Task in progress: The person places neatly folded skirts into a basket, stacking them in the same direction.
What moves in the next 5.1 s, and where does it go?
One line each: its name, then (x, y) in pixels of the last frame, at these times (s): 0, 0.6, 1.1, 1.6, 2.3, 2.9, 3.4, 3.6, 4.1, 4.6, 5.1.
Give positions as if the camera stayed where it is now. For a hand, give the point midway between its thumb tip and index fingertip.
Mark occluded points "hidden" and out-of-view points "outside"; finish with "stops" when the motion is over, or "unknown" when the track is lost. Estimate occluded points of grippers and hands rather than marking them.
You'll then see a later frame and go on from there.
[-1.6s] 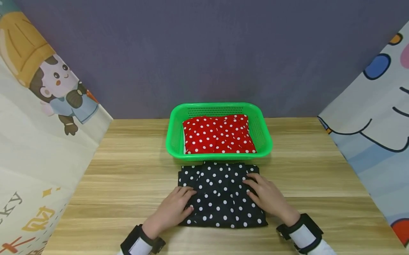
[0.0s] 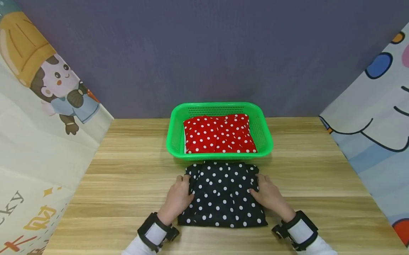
folded black polka-dot skirt: (222, 194) (222, 196) (223, 193) (223, 193) (222, 172) (221, 156) (221, 143) (221, 138) (221, 126) (220, 126) (219, 129)
left hand: (192, 188) (192, 191) (191, 193) (189, 194) (189, 171) (189, 154) (190, 141) (190, 134) (191, 120) (192, 119) (192, 122)
right hand: (257, 184) (256, 185) (261, 184) (261, 184) (260, 163) (258, 146) (257, 132) (257, 127) (255, 114) (252, 113) (248, 116)

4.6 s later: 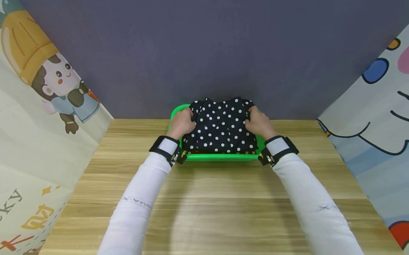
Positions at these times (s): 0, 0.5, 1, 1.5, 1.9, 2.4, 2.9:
left hand: (193, 119) (193, 123) (194, 124) (191, 126) (190, 130) (189, 128) (195, 128)
right hand: (252, 114) (248, 118) (247, 120) (247, 125) (247, 129) (249, 124) (251, 126)

